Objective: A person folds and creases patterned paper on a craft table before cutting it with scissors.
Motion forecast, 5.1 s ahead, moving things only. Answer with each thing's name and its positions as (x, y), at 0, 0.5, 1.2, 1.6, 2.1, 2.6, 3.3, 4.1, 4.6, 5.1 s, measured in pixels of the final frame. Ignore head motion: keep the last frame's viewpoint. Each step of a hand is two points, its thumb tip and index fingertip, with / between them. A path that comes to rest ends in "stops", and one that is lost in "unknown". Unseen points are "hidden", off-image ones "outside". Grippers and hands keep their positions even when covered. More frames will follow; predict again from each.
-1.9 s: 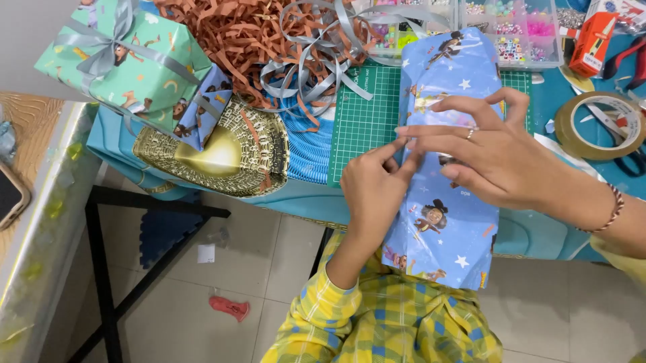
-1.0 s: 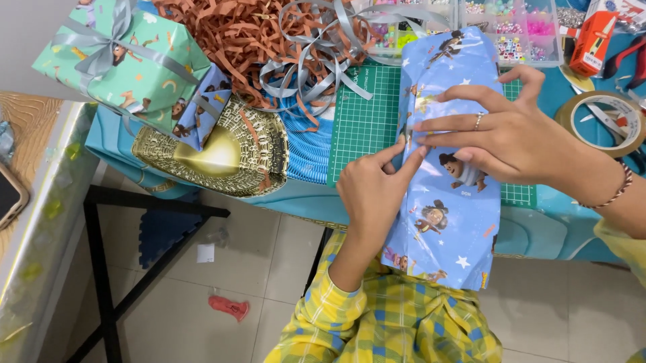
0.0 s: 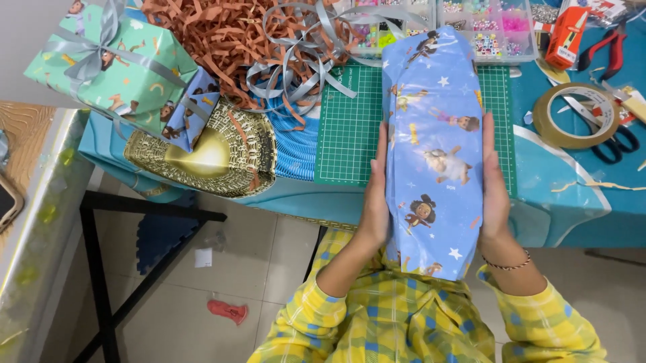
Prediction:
left hand: (381, 160)/(389, 121) (378, 118)/(380, 87) (386, 119)/(388, 85) (365, 118)/(363, 74) (381, 133)/(411, 106) (384, 143)/(421, 140) (417, 284)/(379, 206) (380, 219)/(370, 192) (390, 244)/(381, 204) (401, 282)/(384, 205)
right hand: (484, 157)/(484, 115) (507, 120)/(491, 86) (492, 118)/(481, 83) (524, 126)/(481, 93) (488, 144)/(456, 119) (489, 152)/(446, 133) (472, 302)/(528, 251) (396, 294)/(383, 282) (383, 263)/(395, 224) (406, 290)/(422, 305)

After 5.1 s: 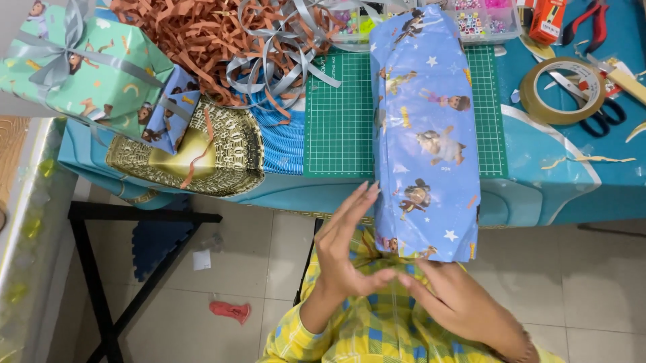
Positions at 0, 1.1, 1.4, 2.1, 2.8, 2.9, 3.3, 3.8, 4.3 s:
left hand: (397, 274)/(375, 196) (368, 189)/(381, 216) (385, 204)/(389, 216) (397, 219)/(390, 225) (394, 222)/(386, 231) (393, 221)/(387, 231) (392, 219)/(386, 226) stops
right hand: (404, 279)/(421, 292) (464, 222)/(458, 226) (450, 222)/(445, 226) (440, 214)/(442, 227) (441, 223)/(444, 231) (440, 222)/(444, 231) (439, 216)/(441, 227) stops

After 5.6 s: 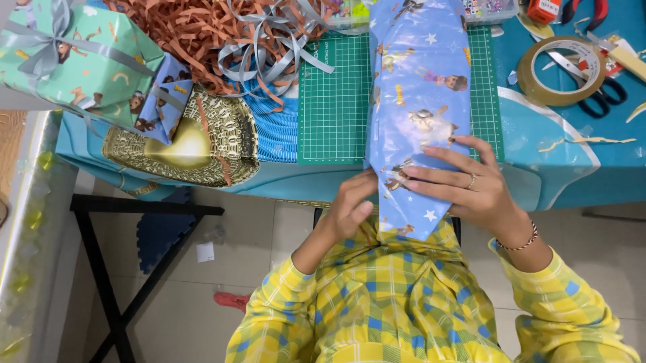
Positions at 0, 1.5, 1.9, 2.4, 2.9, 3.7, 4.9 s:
left hand: (370, 204)/(398, 181) (387, 201)/(385, 195) (389, 197)/(383, 195) (388, 194)/(382, 193) (392, 189)/(385, 185) (393, 200)/(378, 194) (397, 202)/(394, 206)
right hand: (418, 190)/(406, 188) (428, 198)/(415, 196) (423, 204)/(407, 203) (422, 207)/(402, 209) (423, 207)/(404, 209) (421, 212)/(401, 216) (432, 186)/(411, 189)

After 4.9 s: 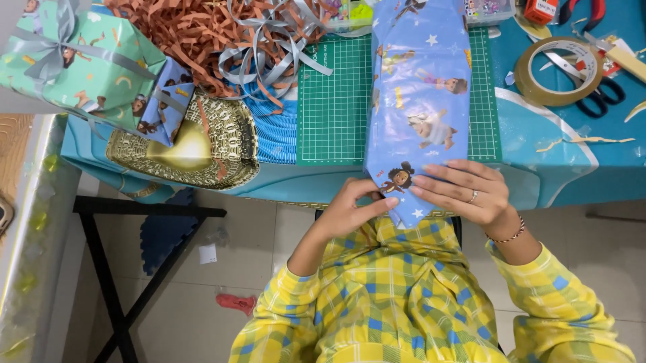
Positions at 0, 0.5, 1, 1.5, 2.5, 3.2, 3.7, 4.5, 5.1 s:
left hand: (396, 203)/(393, 207) (380, 168)/(381, 182) (373, 164)/(377, 174) (373, 166)/(370, 165) (373, 167)/(367, 169) (388, 172)/(403, 181) (396, 175)/(404, 182) (394, 201)/(404, 187) (399, 205)/(420, 204)
right hand: (430, 186)/(410, 189) (429, 186)/(414, 185) (428, 183)/(414, 187) (433, 184)/(420, 190) (434, 180)/(419, 192) (432, 188)/(420, 190) (464, 202)/(457, 207) (424, 189)/(431, 179) (417, 200)/(422, 201)

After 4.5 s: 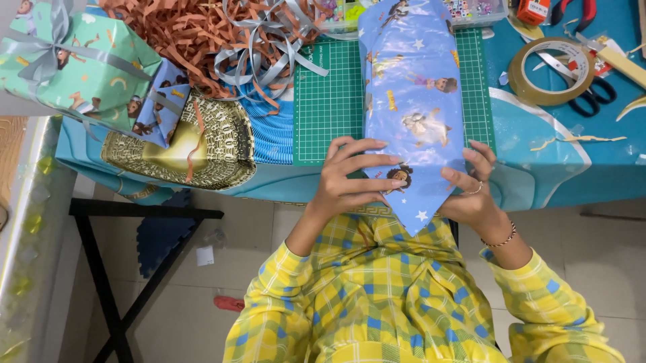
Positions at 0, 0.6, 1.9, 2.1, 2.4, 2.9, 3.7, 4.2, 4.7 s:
box wrapped in blue cartoon paper: (413, 113) (412, 114) (425, 83) (430, 69) (429, 59) (430, 57) (429, 60) stops
left hand: (390, 200)/(399, 186) (395, 204)/(415, 202) (408, 136)/(403, 97) (410, 106)/(405, 73) (403, 81)/(398, 36) (402, 83)/(397, 46) (409, 97)/(400, 83) (400, 93)/(402, 108) (413, 81)/(416, 80)
right hand: (420, 188)/(426, 178) (413, 199)/(418, 200) (448, 114)/(460, 145) (464, 102)/(458, 108) (481, 113)/(495, 73) (470, 83)/(485, 89) (461, 86)/(466, 113) (488, 111)/(466, 104) (464, 70)/(477, 95)

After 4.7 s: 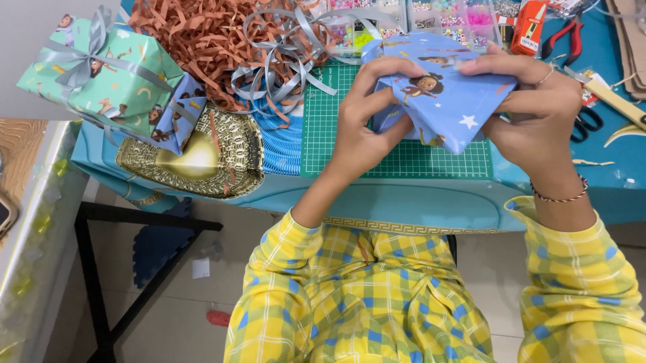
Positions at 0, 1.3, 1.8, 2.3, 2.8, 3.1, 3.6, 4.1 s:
box wrapped in blue cartoon paper: (432, 87) (426, 103) (418, 113) stops
left hand: (420, 102)/(422, 102) (368, 145)/(382, 147) (400, 178)/(387, 173) (392, 190)/(388, 190) (391, 192)/(387, 193) (390, 193)/(385, 193) (385, 191)/(382, 188) (384, 192)/(381, 187)
right hand: (465, 95)/(477, 118) (459, 145)/(460, 161) (436, 172)/(438, 171) (424, 189)/(429, 191) (452, 187)/(456, 192) (461, 207)/(469, 175) (447, 201)/(460, 194) (442, 193)/(459, 192)

